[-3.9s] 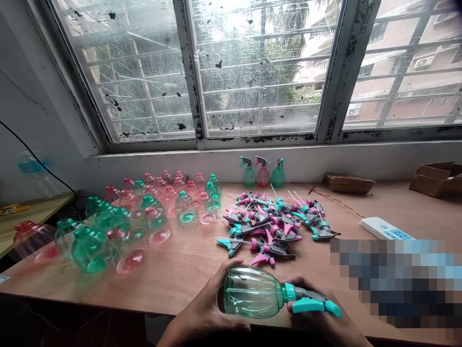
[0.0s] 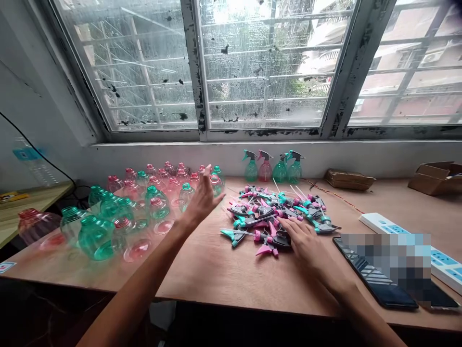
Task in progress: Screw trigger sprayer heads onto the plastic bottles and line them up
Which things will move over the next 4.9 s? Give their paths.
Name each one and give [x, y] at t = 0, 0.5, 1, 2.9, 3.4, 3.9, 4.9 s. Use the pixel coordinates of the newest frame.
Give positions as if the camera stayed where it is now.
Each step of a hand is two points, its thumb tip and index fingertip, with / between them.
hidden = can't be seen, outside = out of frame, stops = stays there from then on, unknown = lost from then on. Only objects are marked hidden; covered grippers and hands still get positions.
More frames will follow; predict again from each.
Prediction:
clear pink plastic bottle: [207, 188] [248, 259] [251, 264] [228, 261] [226, 256] [233, 269] [247, 262]
pink and gray trigger sprayer head: hidden [314, 220] [356, 251] [278, 263] [276, 260] [284, 281] [292, 278]
left hand: [227, 193]/[217, 166] [260, 276]/[254, 237] [262, 275]/[262, 238] [268, 274]/[265, 256] [264, 269]/[263, 254] [272, 287]/[270, 267] [250, 277]/[236, 235]
right hand: [296, 235]/[277, 219] [308, 225]/[307, 216] [351, 254]/[347, 240] unknown

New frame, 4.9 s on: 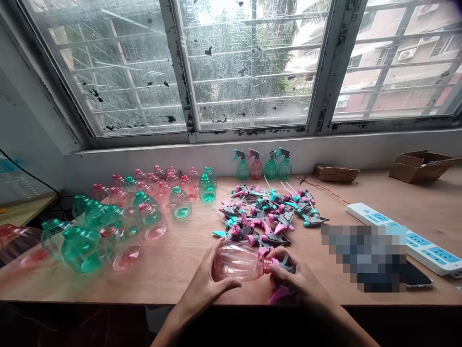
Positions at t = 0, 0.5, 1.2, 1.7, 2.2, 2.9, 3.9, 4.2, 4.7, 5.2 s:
left hand: [241, 277]/[227, 236] [242, 286]/[225, 235] [237, 284]/[225, 233] [233, 293]/[225, 238] [234, 289]/[223, 236] [232, 286]/[223, 237] [233, 291]/[224, 236] [233, 293]/[223, 236] [233, 293]/[223, 236] [230, 287]/[229, 242]

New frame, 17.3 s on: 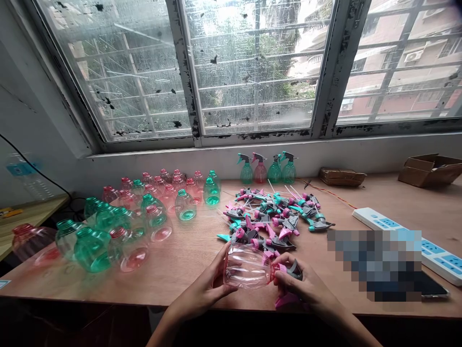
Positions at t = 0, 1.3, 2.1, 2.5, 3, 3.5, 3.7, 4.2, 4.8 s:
clear pink plastic bottle: [248, 267] [248, 269] [248, 269] [248, 270] [247, 269] [248, 268] [252, 265] [262, 242] [253, 261]
pink and gray trigger sprayer head: [290, 277] [290, 278] [290, 278] [290, 278] [290, 278] [291, 278] [293, 276] [299, 269] [295, 271]
left hand: [238, 288]/[230, 239] [238, 297]/[228, 239] [237, 296]/[227, 239] [238, 301]/[231, 242] [237, 293]/[227, 238] [236, 285]/[230, 239] [240, 286]/[231, 234] [261, 259]/[246, 220] [240, 275]/[231, 242]
right hand: [276, 271]/[276, 269] [275, 272]/[276, 269] [276, 271]/[275, 270] [275, 273]/[274, 270] [275, 270]/[274, 269] [275, 271]/[275, 269] [279, 267]/[279, 267] [287, 257]/[285, 259] [283, 261]/[282, 262]

